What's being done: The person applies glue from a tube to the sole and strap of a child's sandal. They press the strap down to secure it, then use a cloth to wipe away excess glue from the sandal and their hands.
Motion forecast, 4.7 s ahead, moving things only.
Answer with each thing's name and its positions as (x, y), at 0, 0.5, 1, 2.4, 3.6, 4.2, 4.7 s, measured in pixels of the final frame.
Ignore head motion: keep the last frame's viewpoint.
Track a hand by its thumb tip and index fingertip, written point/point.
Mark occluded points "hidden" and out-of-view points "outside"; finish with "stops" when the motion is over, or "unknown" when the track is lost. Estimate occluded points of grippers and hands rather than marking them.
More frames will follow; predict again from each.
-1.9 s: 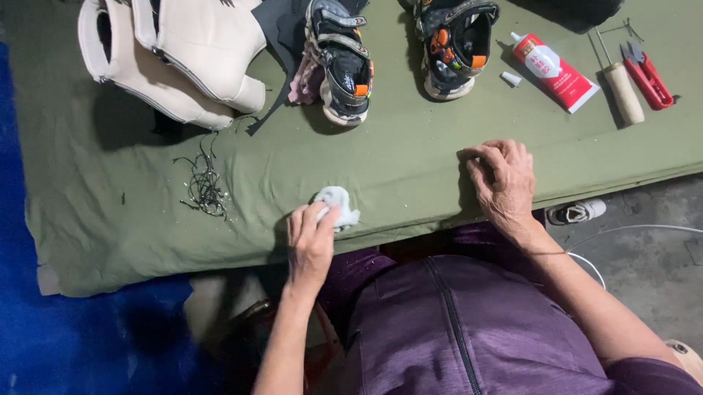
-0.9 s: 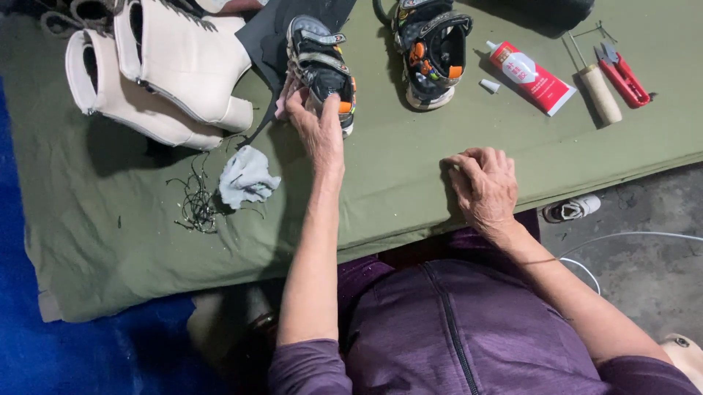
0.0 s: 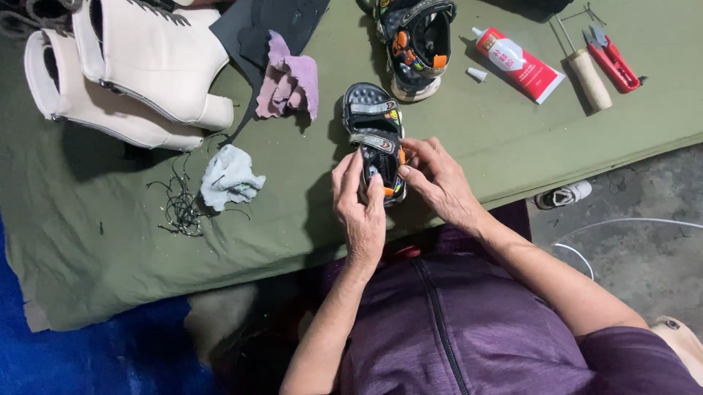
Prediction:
black and orange child's sandal: (375, 140) (386, 149) (393, 155) (411, 168) (407, 167) (418, 189) (420, 204)
left hand: (373, 176)/(359, 149) (374, 174)/(369, 160) (371, 175)/(350, 153) (403, 192)/(379, 128) (420, 179)/(369, 138) (423, 188)/(388, 154) (418, 181)/(418, 164)
right hand: (399, 168)/(399, 141) (380, 167)/(380, 138) (423, 150)/(406, 143) (414, 174)/(411, 174) (426, 168)/(421, 163) (448, 181)/(440, 183) (456, 181)/(453, 183)

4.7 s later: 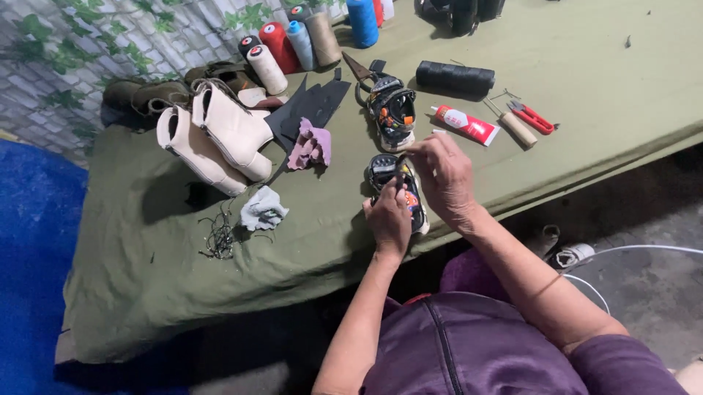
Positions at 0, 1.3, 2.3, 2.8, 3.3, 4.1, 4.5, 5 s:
black and orange child's sandal: (400, 194) (380, 176) (389, 166) (387, 167) (387, 170) (388, 174) (395, 177) (384, 179)
left hand: (401, 188)/(400, 178) (362, 187)/(360, 183) (386, 186)/(378, 178) (389, 190)/(384, 179) (368, 177)/(365, 174) (370, 179)/(365, 180) (375, 188)/(357, 177) (393, 182)/(372, 171)
right hand: (411, 151)/(409, 152) (425, 151)/(414, 166) (425, 165)/(412, 177) (415, 174)/(409, 179) (417, 174)/(411, 176) (415, 177)/(410, 179) (422, 174)/(416, 175) (398, 166)/(398, 171)

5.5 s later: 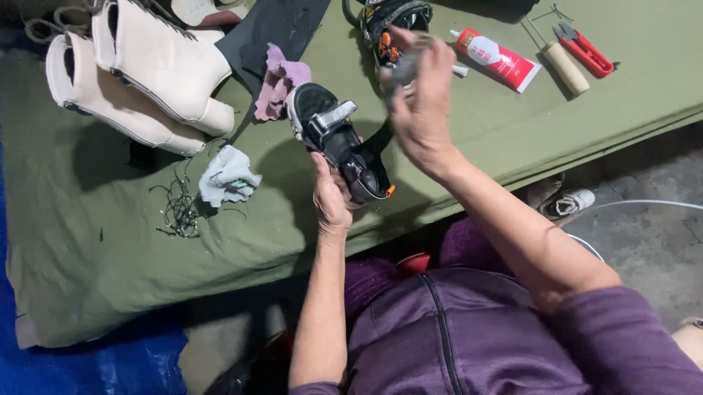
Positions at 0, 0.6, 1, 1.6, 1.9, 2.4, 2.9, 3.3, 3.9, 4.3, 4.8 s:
black and orange child's sandal: (341, 143) (344, 143) (350, 156) (335, 148) (332, 149) (340, 150) (322, 122) (328, 117) (328, 117) (330, 123) (321, 140)
pink-purple cloth: (280, 83) (287, 80) (318, 89) (369, 87) (359, 129) (351, 133) (386, 168) (361, 173) (360, 158) (366, 176) (376, 178)
left hand: (313, 155)/(349, 139) (328, 161)/(330, 145) (333, 163)/(338, 148) (316, 162)/(355, 143) (326, 160)/(337, 147) (324, 156)/(333, 142) (317, 115)/(325, 104) (349, 143)/(339, 129) (325, 125)/(334, 120) (320, 121)/(331, 120) (296, 135)/(318, 117)
right hand: (386, 69)/(393, 29) (320, 77)/(315, 76) (326, 99)/(337, 85) (382, 95)/(376, 60) (364, 157)/(353, 144) (368, 165)/(346, 155) (394, 185)/(388, 169) (366, 167)/(362, 154) (363, 150)/(363, 148) (368, 183)/(365, 158) (374, 189)/(369, 161)

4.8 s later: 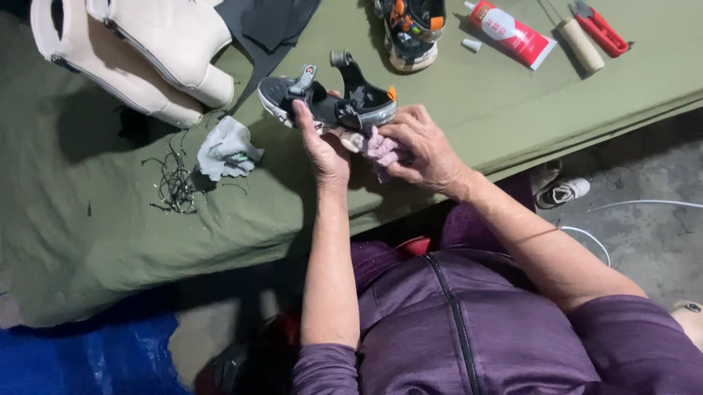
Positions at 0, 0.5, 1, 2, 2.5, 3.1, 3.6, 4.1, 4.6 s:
pale blue-grey cloth: (227, 149) (227, 149) (227, 149) (227, 149) (227, 149) (227, 149) (227, 149) (244, 112) (290, 103)
black and orange child's sandal: (328, 109) (322, 110) (327, 119) (352, 97) (272, 105) (354, 94) stops
pink-purple cloth: (383, 151) (327, 125) (398, 137) (433, 103) (389, 94) (408, 107) (322, 164) (277, 140) (292, 194)
left hand: (302, 102)/(325, 86) (306, 104)/(320, 87) (290, 111)/(294, 95) (323, 69)/(317, 68) (242, 108)/(217, 90) (332, 95)/(311, 73) (316, 158)/(301, 148) (273, 129)/(261, 117) (287, 198)/(289, 189)
right hand: (382, 162)/(378, 132) (325, 148)/(325, 142) (399, 147)/(392, 133) (440, 99)/(434, 94) (395, 100)/(388, 76) (425, 112)/(424, 96) (365, 165)/(361, 127) (411, 114)/(407, 102) (409, 119)/(402, 111)

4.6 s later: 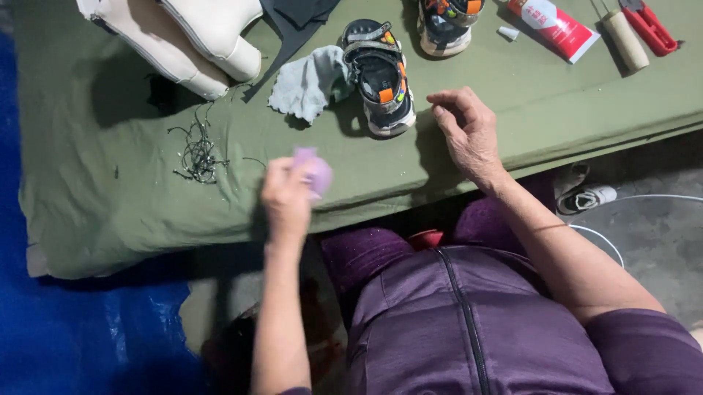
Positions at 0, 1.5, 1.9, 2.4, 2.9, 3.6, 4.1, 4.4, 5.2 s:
black and orange child's sandal: (378, 77) (384, 84) (385, 103) (405, 110) (404, 102) (417, 128) (386, 119) (403, 103) (409, 118)
pink-purple cloth: (312, 173) (454, 102) (450, 104) (451, 101) (416, 120) (456, 133) (432, 109) (419, 88) (417, 62)
left hand: (306, 177)/(309, 168) (385, 120)/(362, 118) (378, 127)/(370, 145) (439, 160)/(425, 130) (428, 166)/(427, 159) (375, 83)/(438, 82) (356, 99)/(354, 104) (396, 107)/(365, 61) (417, 93)/(373, 50)
right hand: (437, 106)/(431, 97) (456, 94)/(466, 74) (452, 97)/(461, 77) (450, 100)/(458, 79) (422, 142)/(415, 115) (451, 151)/(451, 123) (439, 142)/(429, 113) (420, 130)/(426, 125) (426, 100)/(413, 54)

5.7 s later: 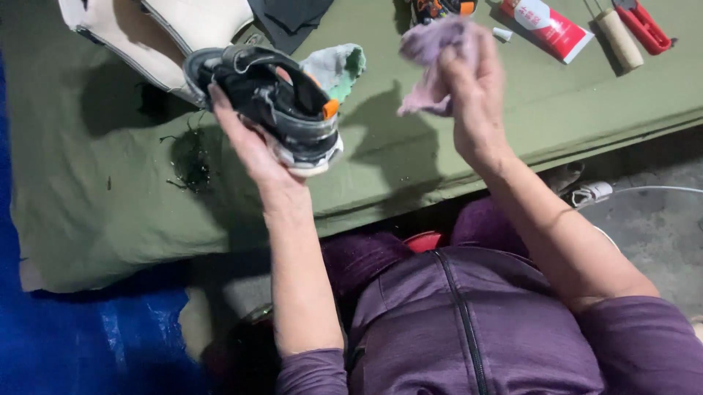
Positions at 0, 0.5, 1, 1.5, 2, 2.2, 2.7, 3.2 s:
black and orange child's sandal: (269, 104) (249, 142) (290, 122) (232, 138) (215, 146) (339, 112) (397, 103) (407, 83)
pink-purple cloth: (435, 64) (343, 135) (369, 179) (362, 200) (306, 170) (287, 160) stops
left hand: (216, 95)/(254, 60) (187, 144)/(219, 94) (234, 117)/(255, 86) (171, 168)/(215, 113) (177, 169)/(210, 110) (292, 82)/(326, 74) (423, 103)/(347, 88) (407, 107)/(355, 66)
right hand: (443, 53)/(447, 35) (330, 144)/(330, 133) (368, 187)/(359, 164) (353, 203)/(342, 190) (316, 127)/(303, 120) (420, 107)/(396, 92) (437, 99)/(429, 90) (431, 104)/(445, 59)

